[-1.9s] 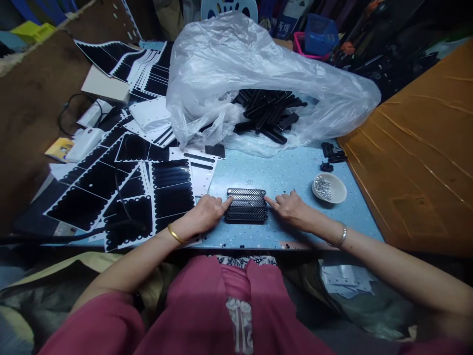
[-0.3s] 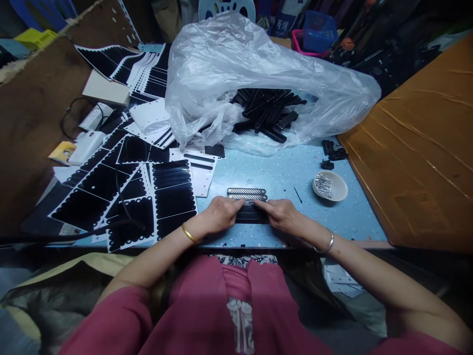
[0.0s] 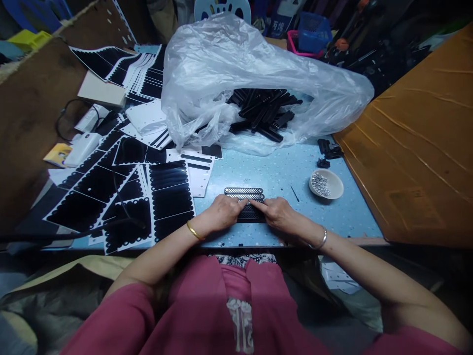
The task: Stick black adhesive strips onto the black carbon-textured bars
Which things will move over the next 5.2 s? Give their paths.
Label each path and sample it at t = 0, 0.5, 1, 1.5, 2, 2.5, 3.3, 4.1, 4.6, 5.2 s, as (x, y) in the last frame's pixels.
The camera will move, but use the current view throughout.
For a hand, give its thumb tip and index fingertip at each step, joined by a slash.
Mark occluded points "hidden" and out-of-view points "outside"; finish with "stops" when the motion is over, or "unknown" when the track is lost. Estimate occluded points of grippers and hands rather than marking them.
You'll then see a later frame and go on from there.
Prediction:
left hand: (235, 209)/(247, 202) (234, 211)/(245, 204) (223, 212)/(238, 203) (214, 213)/(228, 204) (212, 210)/(226, 201) (214, 215)/(226, 204) (215, 213)/(228, 202) stops
right hand: (268, 210)/(251, 201) (266, 209)/(250, 200) (277, 215)/(263, 202) (278, 211)/(261, 203) (279, 214)/(261, 204) (276, 212)/(260, 203) (276, 212)/(261, 203) (269, 211)/(257, 203) (269, 212)/(258, 202) (260, 204)/(261, 200)

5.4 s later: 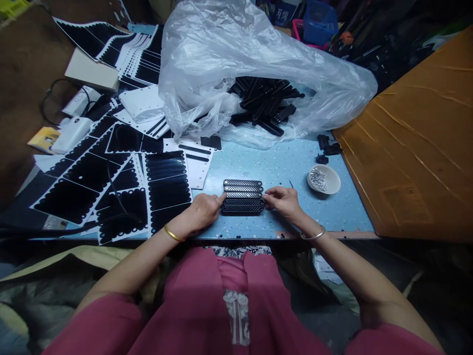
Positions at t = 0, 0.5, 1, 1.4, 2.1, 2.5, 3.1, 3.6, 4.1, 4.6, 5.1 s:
left hand: (216, 205)/(225, 195) (217, 204)/(225, 196) (234, 211)/(229, 211) (238, 211)/(232, 213) (252, 199)/(248, 204) (232, 200)/(232, 203) (228, 205)/(230, 202) (226, 204)/(230, 202) (225, 205)/(231, 201) (221, 210)/(232, 200) (220, 211)/(232, 198)
right hand: (261, 195)/(263, 195) (258, 193)/(262, 197) (249, 197)/(245, 198) (256, 202)/(251, 199) (313, 179)/(316, 180) (324, 177)/(321, 179) (244, 207)/(242, 207) (251, 206)/(249, 208) (254, 206)/(244, 202) (262, 211)/(249, 200) (275, 215)/(262, 202)

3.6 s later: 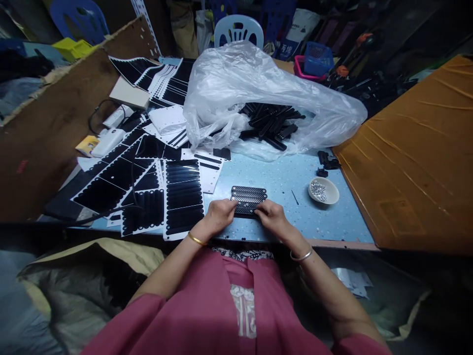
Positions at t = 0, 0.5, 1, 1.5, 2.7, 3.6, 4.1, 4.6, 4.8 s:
left hand: (234, 206)/(237, 205) (234, 207)/(239, 205) (230, 212)/(239, 204) (228, 213)/(239, 202) (225, 210)/(235, 204) (236, 220)/(248, 212) (235, 220)/(248, 211) (233, 222)/(246, 213) (225, 218)/(239, 211)
right hand: (256, 210)/(255, 212) (259, 210)/(250, 206) (266, 215)/(255, 205) (279, 220)/(266, 208) (274, 213)/(262, 206) (279, 225)/(264, 213) (281, 227)/(265, 213) stops

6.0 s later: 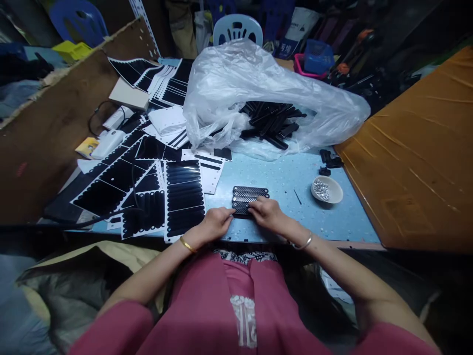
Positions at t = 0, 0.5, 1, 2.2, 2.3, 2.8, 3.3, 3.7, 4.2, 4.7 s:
sheet full of black adhesive strips: (185, 197) (185, 197) (188, 199) (198, 202) (197, 201) (198, 202) (197, 203) (192, 198) (183, 201) (181, 197)
black adhesive strip: hidden hidden hidden hidden hidden hidden hidden (184, 234) (236, 211) (230, 243)
left hand: (230, 218)/(236, 212) (221, 222)/(225, 214) (164, 243)/(164, 251) (185, 250)/(186, 251) (189, 247)/(190, 249) (184, 246)/(187, 253) (184, 246)/(186, 252) (176, 237)/(175, 242) (160, 222)/(162, 223) (221, 238)/(217, 236)
right hand: (251, 209)/(251, 210) (297, 190)/(293, 192) (277, 215)/(268, 206) (193, 249)/(191, 245) (195, 246)/(191, 244) (194, 241)/(191, 244) (191, 247)/(185, 245) (179, 243)/(178, 237) (238, 196)/(235, 194) (241, 252)/(238, 245)

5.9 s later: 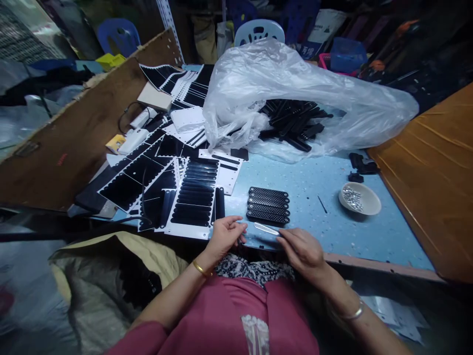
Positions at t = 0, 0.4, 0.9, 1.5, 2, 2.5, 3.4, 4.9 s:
black adhesive strip: (267, 230) (273, 212) (266, 223) (258, 223) (257, 223) (255, 222) (257, 222) (264, 225)
black carbon-textured bar: (267, 218) (266, 218) (264, 228) (258, 226) (257, 226) (256, 225) (257, 225) (264, 227)
left hand: (246, 223)/(245, 221) (248, 218)/(248, 212) (247, 226)/(248, 217) (248, 225)/(248, 218) (248, 226)/(249, 218) (248, 221)/(249, 218) (251, 219)/(249, 218) (216, 183)/(213, 174)
right hand: (280, 238)/(273, 231) (289, 222)/(288, 217) (282, 231)/(279, 226) (269, 228)/(265, 223) (267, 227)/(264, 223) (267, 225)/(262, 222) (270, 227)/(264, 221) (222, 168)/(226, 162)

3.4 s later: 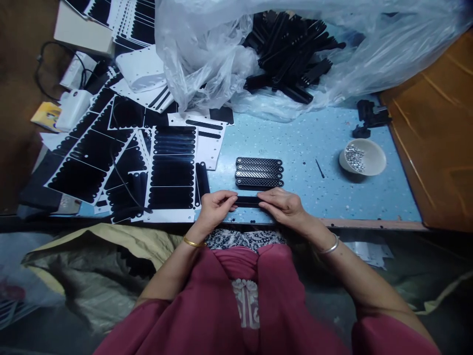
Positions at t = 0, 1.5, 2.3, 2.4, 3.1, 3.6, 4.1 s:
nearly empty white backing sheets: (205, 137) (196, 140) hidden hidden (242, 289) (260, 293) (257, 291)
left hand: (239, 198)/(238, 197) (195, 159)/(190, 148) (140, 137)/(150, 133) (59, 125)/(88, 121) (238, 272)/(238, 265) (262, 276)/(263, 262) (260, 271)/(259, 268)
right hand: (262, 204)/(255, 199) (201, 138)/(206, 130) unknown

